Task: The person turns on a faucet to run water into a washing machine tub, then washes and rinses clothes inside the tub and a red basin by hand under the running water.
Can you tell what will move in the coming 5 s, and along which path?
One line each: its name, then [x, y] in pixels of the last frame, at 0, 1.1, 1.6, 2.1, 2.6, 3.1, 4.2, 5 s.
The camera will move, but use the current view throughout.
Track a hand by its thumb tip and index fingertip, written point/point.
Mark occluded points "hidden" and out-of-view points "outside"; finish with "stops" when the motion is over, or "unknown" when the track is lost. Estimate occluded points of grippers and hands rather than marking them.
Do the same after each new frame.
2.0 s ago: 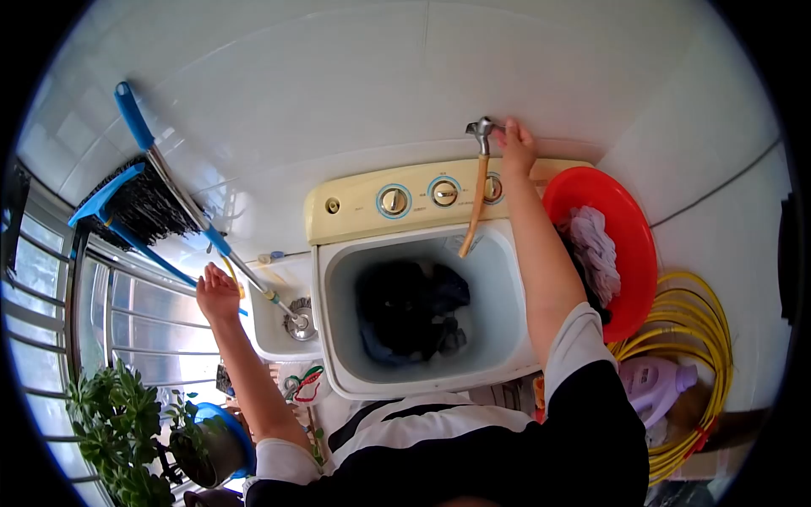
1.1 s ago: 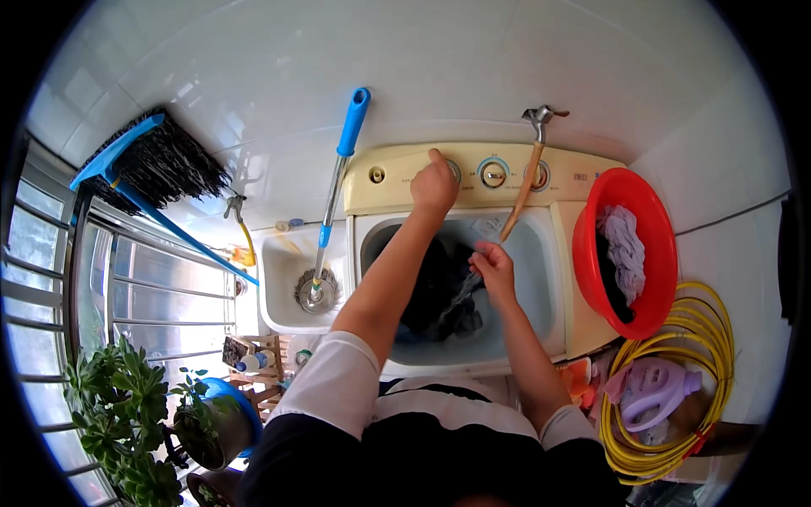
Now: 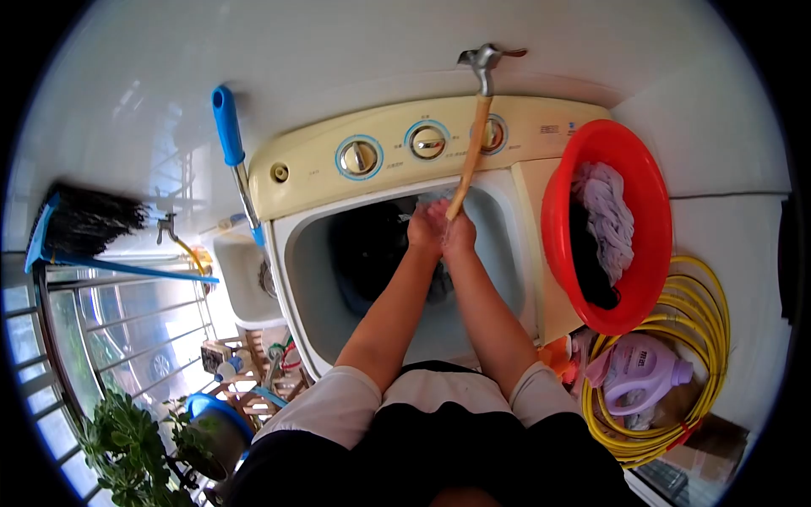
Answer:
left hand: [423, 200]/[439, 201] [394, 252]/[403, 250] [436, 191]/[460, 196] [370, 237]/[380, 239] [380, 255]/[379, 257] [426, 231]/[423, 223] [431, 200]/[436, 202] [426, 202]/[434, 201]
right hand: [458, 199]/[443, 201] [473, 316]/[477, 299] [488, 337]/[488, 322] [529, 318]/[529, 300] [532, 314]/[529, 303] stops

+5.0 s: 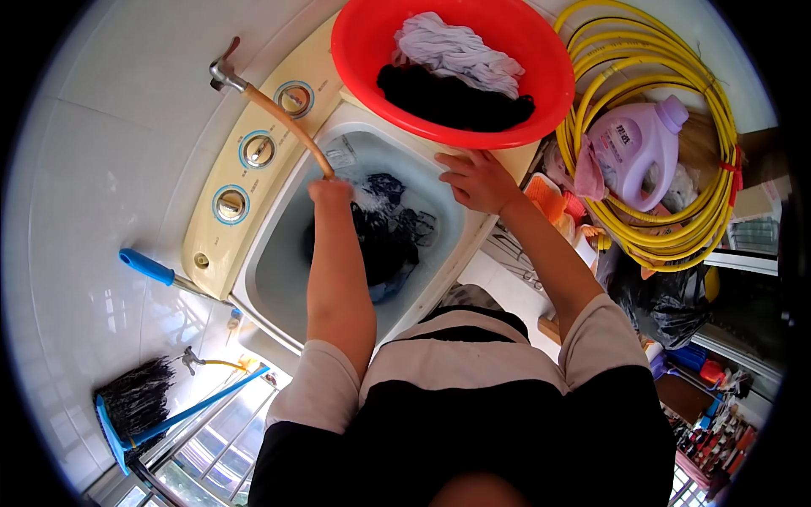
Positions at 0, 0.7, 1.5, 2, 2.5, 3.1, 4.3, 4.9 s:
light blue garment: [389, 286] [389, 286] [389, 286] [389, 286] [389, 286] [341, 273] [382, 220] hidden
large black garment: [379, 247] [379, 247] [379, 247] [379, 247] [379, 247] [333, 224] [425, 207] [403, 218]
left hand: [319, 183]/[328, 175] [324, 192]/[336, 180] [339, 200]/[356, 196] [378, 251]/[372, 252] [334, 264]/[330, 266] [358, 248]/[344, 253] [421, 255]/[407, 231] [363, 222]/[360, 226]

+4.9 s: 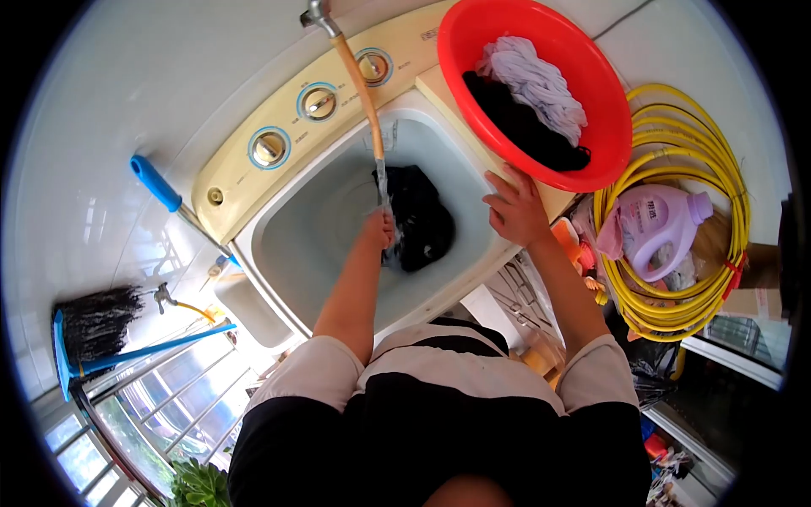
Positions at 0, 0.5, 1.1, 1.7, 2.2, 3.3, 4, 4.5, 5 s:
large black garment: [421, 221] [421, 221] [421, 221] [412, 214] [391, 246] [398, 246] stops
left hand: [386, 210]/[383, 214] [377, 201]/[387, 200] [395, 255]/[392, 256] [403, 258]/[399, 257] [351, 286]/[349, 281] [376, 310]/[374, 295] [373, 299]/[371, 284] stops

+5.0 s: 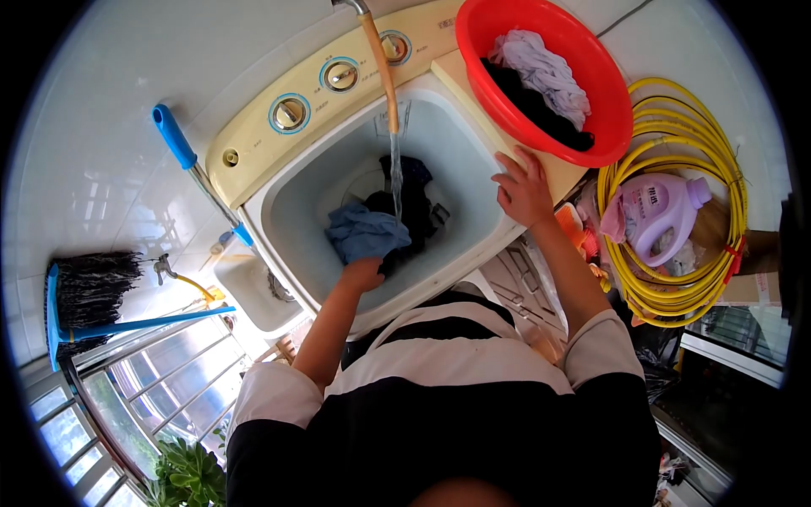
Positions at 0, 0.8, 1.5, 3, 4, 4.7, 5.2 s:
pale lavender garment: [542, 74] [542, 74] [542, 74] [459, 123] [394, 221] [404, 191] [391, 208]
light blue garment: [366, 233] [365, 234] [366, 234] [361, 234] [343, 224] stops
large black garment: [407, 223] [407, 222] [407, 222] [390, 229] [393, 254] stops
left hand: [381, 277]/[379, 262] [382, 275]/[379, 264] [380, 275]/[378, 273] [379, 277]/[377, 275] [385, 184]/[391, 186] [380, 171]/[389, 165] [373, 208]/[380, 206]
right hand: [506, 187]/[501, 182] [506, 188]/[501, 182] [495, 196]/[487, 190] [528, 23]/outside [399, 173]/[393, 177] [389, 163]/[381, 168] [426, 212]/[420, 195]

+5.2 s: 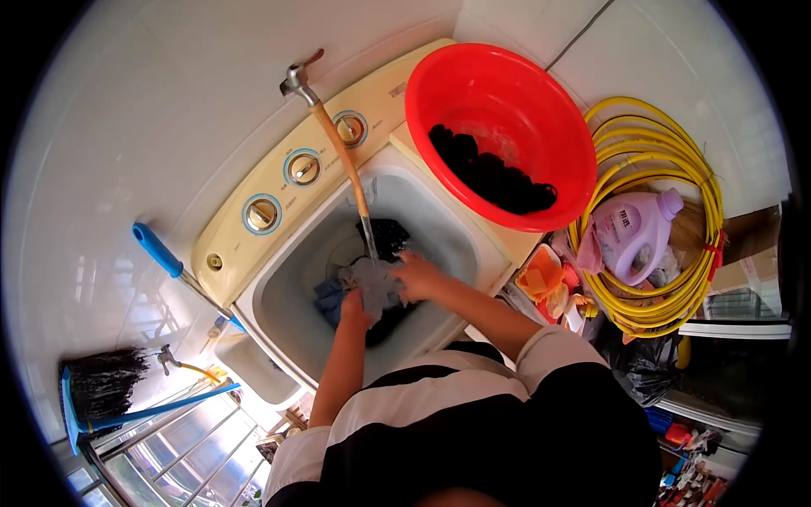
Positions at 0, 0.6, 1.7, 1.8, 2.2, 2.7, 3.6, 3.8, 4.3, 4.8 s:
red plastic basin: [501, 137] [504, 137] [377, 297] [383, 300] [378, 298] [380, 299] [371, 308] [373, 307] [385, 285] [387, 282]
pale lavender garment: [374, 283] [351, 263] stops
small black garment: [489, 175] [480, 169] [368, 297] [373, 301] [380, 290] [380, 287] [364, 296] [366, 297] [377, 273] [397, 266]
left hand: [357, 285]/[363, 280] [335, 303]/[339, 300] [355, 321]/[350, 307] [360, 315]/[356, 301] [378, 312]/[368, 309] [384, 327]/[377, 314] [383, 328]/[379, 311] [386, 327]/[379, 313] [379, 299]/[386, 284] [356, 306]/[355, 300]
right hand: [407, 285]/[399, 269] [503, 228]/[497, 206] [405, 330]/[399, 326] [404, 327]/[396, 323] [402, 325]/[394, 321] [397, 321]/[384, 313] [399, 294]/[395, 284] [414, 316]/[401, 302] [410, 325]/[406, 321] [406, 321]/[404, 322]

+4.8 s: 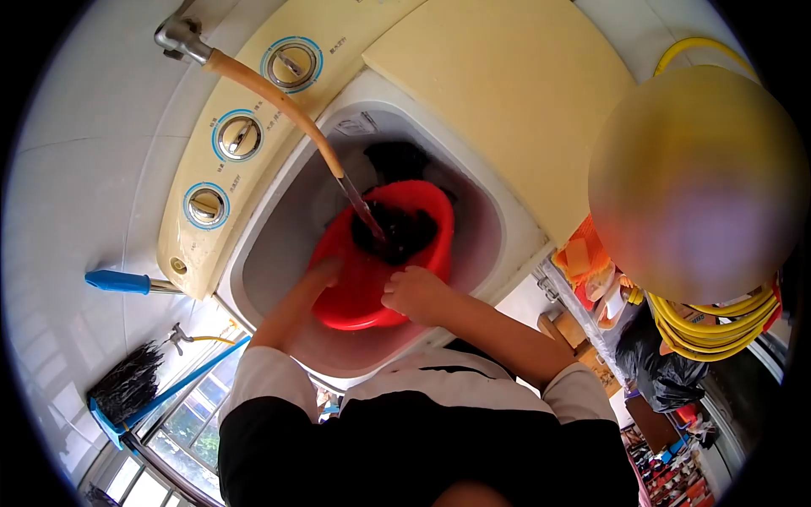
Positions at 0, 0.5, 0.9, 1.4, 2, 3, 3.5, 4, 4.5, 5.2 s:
red plastic basin: [381, 255] [380, 255] [401, 261] [408, 254] [401, 259] [404, 255] [390, 272] [381, 276] [377, 273] [417, 240]
small black garment: [394, 232] [394, 241] [383, 237] [387, 227] [379, 241] [384, 237] [366, 268] hidden hidden [392, 217]
left hand: [358, 264]/[358, 253] [382, 223]/[384, 221] [378, 264]/[373, 237] [374, 228]/[372, 223] [379, 242]/[376, 240] [366, 250]/[367, 220] [372, 282]/[375, 260] [391, 287]/[394, 264] [397, 278]/[400, 254] [380, 225]/[388, 222]
right hand: [405, 306]/[401, 307] [402, 302]/[398, 303] [400, 306]/[398, 306] [399, 307]/[398, 307] [402, 310]/[398, 309] [400, 308]/[399, 308] [402, 318]/[393, 307] [404, 317]/[388, 290] [405, 320]/[397, 298] [411, 296]/[410, 297]

